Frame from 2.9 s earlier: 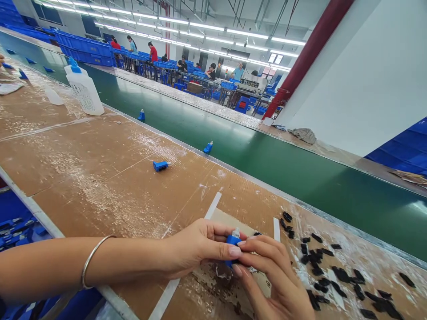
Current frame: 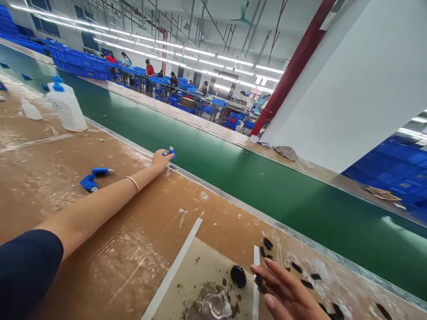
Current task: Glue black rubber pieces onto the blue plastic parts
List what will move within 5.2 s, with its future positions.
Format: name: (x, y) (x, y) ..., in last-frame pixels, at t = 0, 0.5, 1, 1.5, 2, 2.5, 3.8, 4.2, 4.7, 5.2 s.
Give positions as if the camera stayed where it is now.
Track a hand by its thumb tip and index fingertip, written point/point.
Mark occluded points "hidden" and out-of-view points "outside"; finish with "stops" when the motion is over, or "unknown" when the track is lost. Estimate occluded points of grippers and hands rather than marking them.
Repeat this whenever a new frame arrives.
blue plastic part: (165, 154) (185, 243) (181, 245) (176, 247) (176, 247) (176, 247) (176, 247) (176, 247) (180, 247) (194, 257)
blue plastic part: (171, 154) (184, 256) (165, 296) outside outside (199, 317) (163, 202) (127, 191) (130, 192) (130, 192)
black rubber piece: hidden (225, 319) outside outside outside hidden hidden hidden hidden hidden
black rubber piece: hidden hidden hidden hidden hidden hidden (276, 270) (228, 318) (234, 309) (256, 306)
left hand: (173, 155)/(171, 156) (195, 247)/(195, 240) (198, 262)/(199, 248) outside/(219, 302) outside/(215, 319) outside/(223, 299) (164, 201)/(163, 204) (156, 194)/(161, 184) (191, 257)/(180, 237) (195, 271)/(201, 249)

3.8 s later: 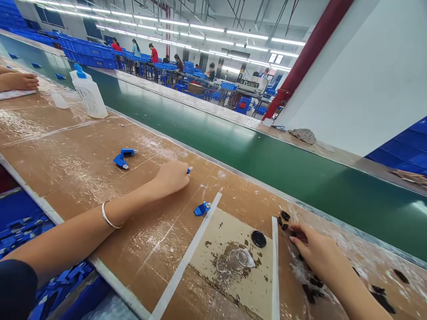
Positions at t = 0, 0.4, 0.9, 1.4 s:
blue plastic part: (202, 209) (202, 209) (205, 209) (221, 212)
blue plastic part: (188, 171) (156, 161) stops
black rubber piece: (292, 233) (253, 257) (258, 252) (279, 248)
left hand: (186, 174)/(185, 177) (179, 167)/(182, 159) (215, 218)/(203, 203) (222, 223)/(225, 208)
right hand: (293, 235)/(287, 230) (261, 263)/(255, 246) (265, 259)/(263, 240) (288, 252)/(280, 231)

